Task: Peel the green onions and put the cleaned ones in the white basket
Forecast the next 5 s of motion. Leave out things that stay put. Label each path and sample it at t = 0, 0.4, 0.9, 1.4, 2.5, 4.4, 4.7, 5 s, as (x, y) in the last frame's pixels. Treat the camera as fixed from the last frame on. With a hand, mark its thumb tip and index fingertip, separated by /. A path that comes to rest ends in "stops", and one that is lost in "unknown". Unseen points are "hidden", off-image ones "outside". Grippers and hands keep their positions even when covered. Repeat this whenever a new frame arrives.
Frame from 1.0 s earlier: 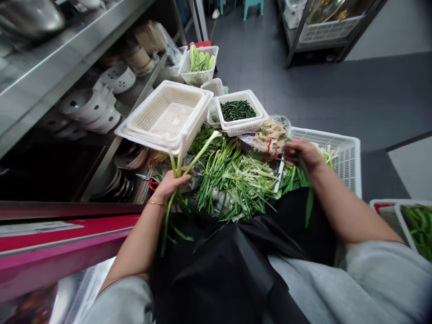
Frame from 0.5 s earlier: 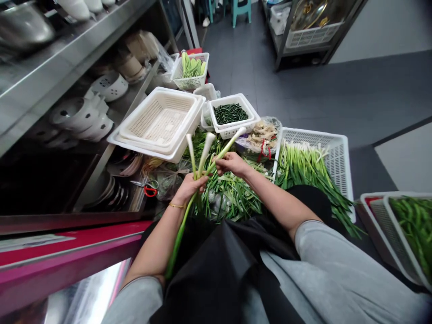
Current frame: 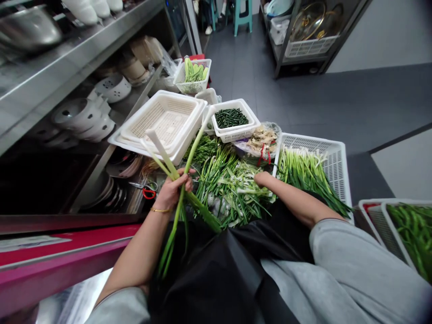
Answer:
bunch of green onions: (180, 182) (161, 168) (152, 162) (200, 164) (203, 178) (166, 168) (168, 168) (181, 173)
green onion with curved white end: hidden hidden hidden (221, 152) (218, 169) hidden hidden hidden
single green onion: hidden hidden hidden hidden hidden hidden (209, 168) (220, 166)
left hand: (186, 173)/(192, 169) (171, 165)/(174, 165) (164, 159)/(166, 155) (208, 167)/(207, 164) (216, 177)/(216, 178) (174, 165)/(176, 167) (177, 166)/(179, 169) (193, 171)/(193, 173)
right hand: (255, 181)/(253, 177) (224, 158)/(223, 159) (205, 168)/(206, 169) (208, 156)/(214, 156) (223, 169)/(229, 173) unknown

